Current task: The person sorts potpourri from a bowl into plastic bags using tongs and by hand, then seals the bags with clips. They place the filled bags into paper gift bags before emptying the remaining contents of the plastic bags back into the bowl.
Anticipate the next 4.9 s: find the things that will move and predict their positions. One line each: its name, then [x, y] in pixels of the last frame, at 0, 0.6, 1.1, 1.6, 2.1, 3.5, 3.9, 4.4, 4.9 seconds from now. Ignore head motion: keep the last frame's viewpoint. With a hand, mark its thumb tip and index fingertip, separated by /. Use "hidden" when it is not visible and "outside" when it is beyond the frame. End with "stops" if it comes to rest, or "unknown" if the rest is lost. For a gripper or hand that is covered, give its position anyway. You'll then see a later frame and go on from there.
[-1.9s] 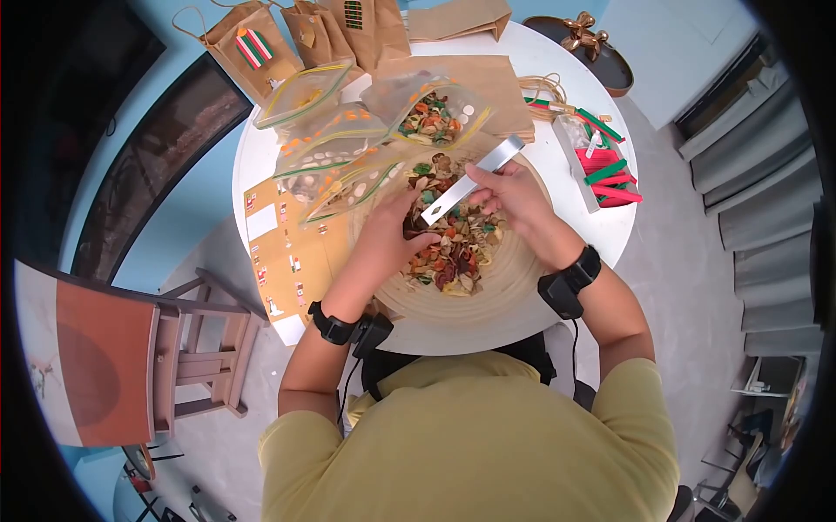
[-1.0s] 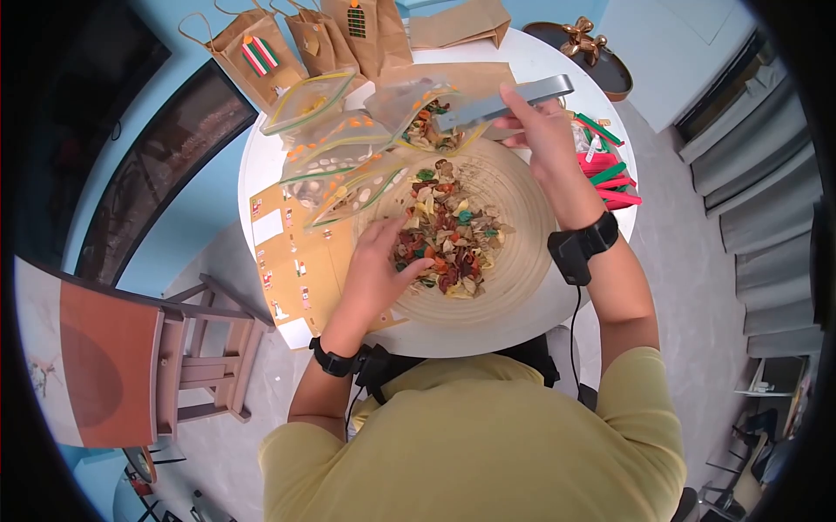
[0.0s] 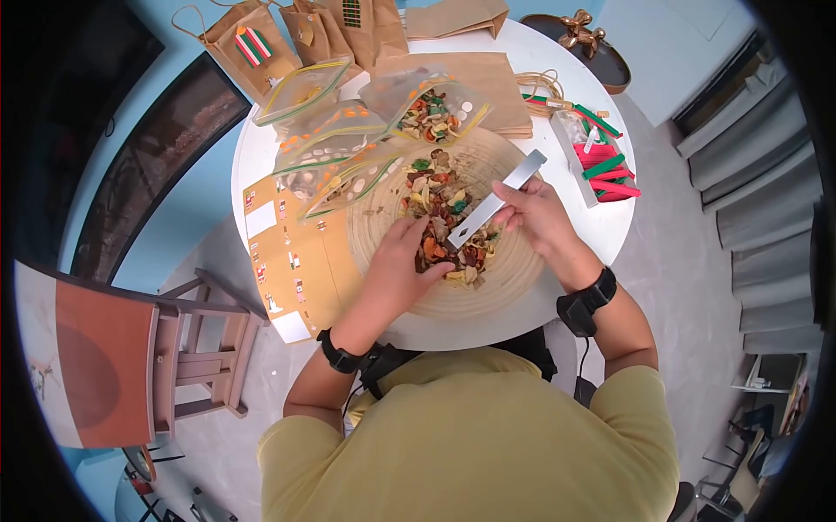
metal tongs: [496, 200] [499, 122] [547, 112] [534, 148] [542, 146] [478, 177] [446, 161] [520, 155] [552, 188]
clear zip bag of colorful potpourri: [428, 110] [428, 110] [428, 110] [441, 103] [433, 86] [419, 111] stops
left hand: [447, 268]/[426, 218] [433, 266]/[414, 220] [434, 260]/[414, 210] [424, 163]/[428, 152] [394, 92]/[397, 88] [428, 275]/[410, 234] [424, 274]/[412, 235] [439, 265]/[407, 189] [444, 277]/[415, 193]
right hand: [495, 182]/[497, 191] [506, 103]/[506, 115] [544, 112]/[551, 95] [537, 130]/[535, 134] [544, 131]/[540, 132] [457, 189]/[448, 159] [432, 181]/[419, 151] [502, 170]/[505, 147] [547, 179]/[548, 173]

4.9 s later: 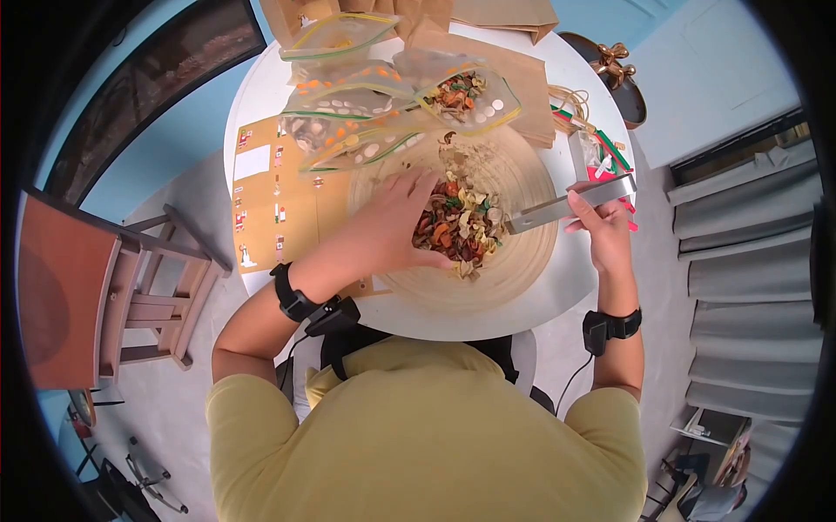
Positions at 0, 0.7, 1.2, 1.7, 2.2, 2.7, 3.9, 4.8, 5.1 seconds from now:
metal tongs: [571, 204] [505, 213] [513, 212] [532, 180] [562, 117] [524, 181] [539, 118] [541, 238] [570, 209]
left hand: [446, 266]/[434, 172] [459, 262]/[452, 200] [454, 264]/[447, 200] [440, 265]/[431, 196] [438, 266]/[425, 193] [443, 256]/[432, 184] [435, 256]/[419, 193] [426, 258]/[429, 221] [431, 249]/[423, 193]
right hand: [570, 194]/[569, 188] [501, 208]/[497, 201] [512, 203]/[509, 198] [538, 166]/[532, 164] [543, 113]/[559, 101] [526, 171]/[522, 177] [550, 105]/[540, 110] [520, 251]/[531, 231] [559, 206]/[565, 196]

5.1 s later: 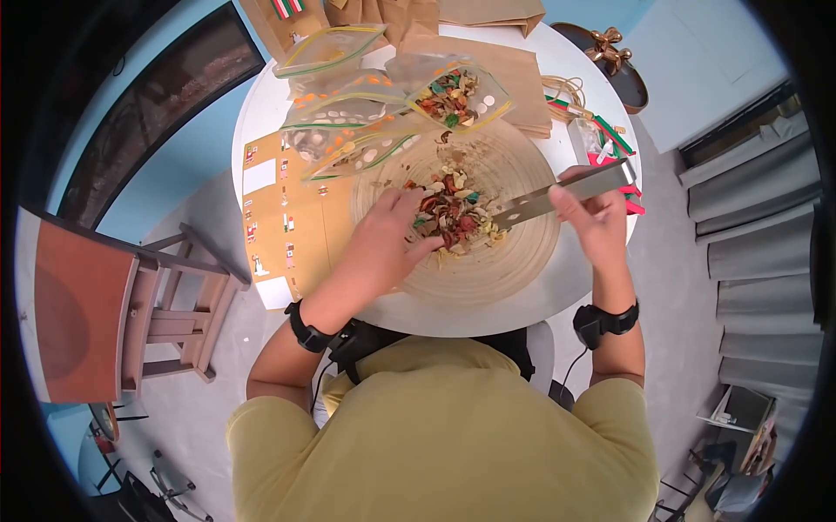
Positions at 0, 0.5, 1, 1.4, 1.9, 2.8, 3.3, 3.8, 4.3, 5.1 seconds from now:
metal tongs: [564, 193] [508, 181] [500, 187] [519, 163] [543, 105] [483, 177] [509, 161] [543, 110] [549, 196] [501, 205]
pile of colorful potpourri: [455, 215] [470, 218] [470, 223] [457, 219] [450, 219] [462, 223] [456, 221] [452, 218] [460, 221] [460, 220]
left hand: [432, 245]/[420, 191] [457, 249]/[442, 181] [455, 246]/[446, 192] [432, 250]/[415, 190] [422, 259]/[405, 193] [438, 237]/[427, 183] [421, 246]/[407, 186] [417, 251]/[399, 189] [448, 256]/[437, 181] [453, 256]/[444, 202]
right hand: [553, 191]/[559, 181] [509, 170]/[507, 177] [498, 173]/[496, 180] [528, 143]/[519, 148] [529, 101]/[539, 89] [480, 164]/[476, 168] [514, 144]/[510, 147] [536, 105]/[545, 97] [549, 185]/[551, 190] [503, 193]/[498, 199]

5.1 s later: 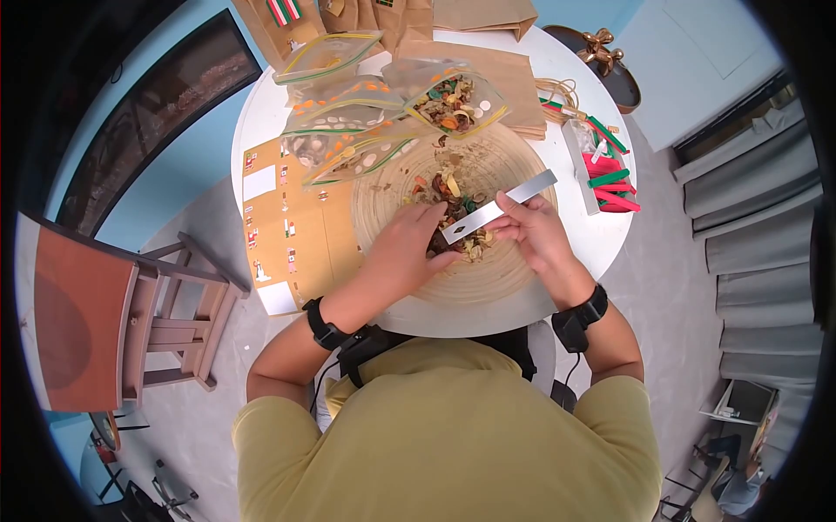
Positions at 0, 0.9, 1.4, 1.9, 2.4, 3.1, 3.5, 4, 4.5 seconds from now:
metal tongs: [499, 206] [543, 139] [491, 179] [486, 185] [522, 122] [520, 159] [488, 172] [522, 127] [523, 154]
left hand: [454, 257]/[444, 204] [427, 268]/[405, 202] [443, 249]/[439, 194] [441, 242]/[436, 189] [428, 257]/[410, 197] [436, 221]/[433, 173] [441, 217]/[443, 176] [423, 225]/[418, 177] [409, 213]/[398, 176]
right hand: [501, 193]/[496, 200] [545, 126]/[550, 125] [494, 166]/[492, 172] [485, 171]/[481, 175] [530, 106]/[522, 109] [521, 146]/[519, 154] [485, 161]/[484, 163] [525, 115]/[523, 117] [513, 156]/[521, 140]

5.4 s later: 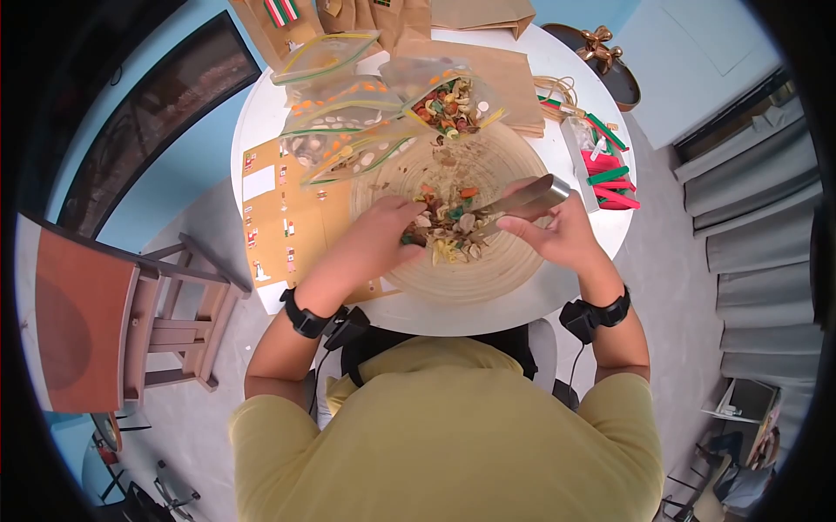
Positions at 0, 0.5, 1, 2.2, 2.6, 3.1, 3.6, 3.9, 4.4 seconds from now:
metal tongs: [522, 204] [524, 190] [506, 170] [515, 151] [536, 114] [490, 175] [502, 168] [525, 94] [559, 130]
left hand: [419, 254]/[423, 203] [447, 271]/[425, 204] [451, 264]/[423, 195] [437, 257]/[415, 199] [428, 257]/[410, 196] [434, 231]/[433, 185] [424, 231]/[422, 183] [428, 232]/[425, 186] [428, 155]/[434, 146]
right hand: [505, 219]/[513, 196] [512, 198]/[517, 175] [509, 160]/[507, 163] [522, 133]/[519, 137] [530, 108]/[537, 101] [491, 163]/[491, 170] [505, 153]/[503, 157] [529, 92]/[527, 94] [576, 118]/[562, 115]

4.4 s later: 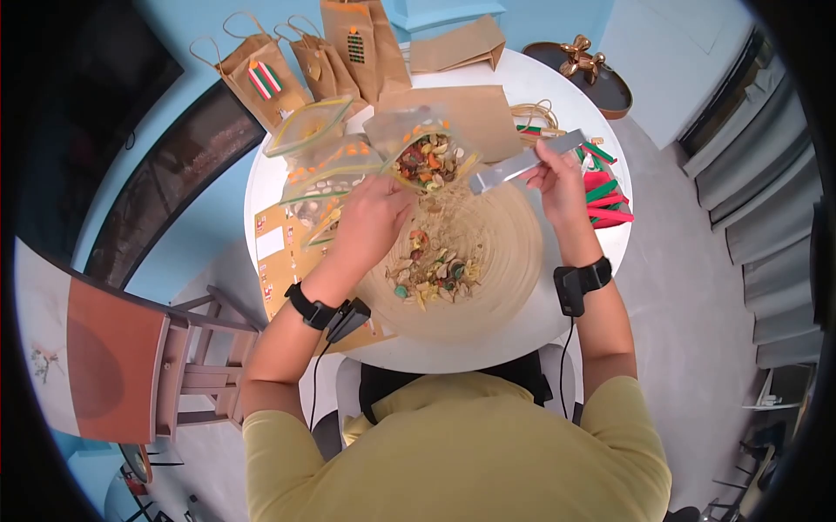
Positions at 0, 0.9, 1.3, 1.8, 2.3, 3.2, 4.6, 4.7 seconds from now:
metal tongs: [528, 161] [538, 170] [530, 174] [530, 222] [509, 214] [493, 182] [476, 191] [480, 188]
clear zip bag of colorful potpourri: [422, 153] [414, 117] [415, 144] stops
left hand: [404, 208]/[408, 200] [378, 121]/[383, 115] [399, 197]/[402, 180] [395, 302]/[391, 265] [418, 291]/[415, 222] [410, 295]/[389, 250] [407, 291]/[386, 249] [412, 298]/[392, 250]
right hand: [541, 144]/[529, 144] [553, 152]/[543, 156] [542, 159]/[533, 165] [524, 207]/[530, 213] [504, 202]/[514, 205] [481, 182]/[494, 170] [465, 190]/[472, 183] [470, 181]/[477, 182]

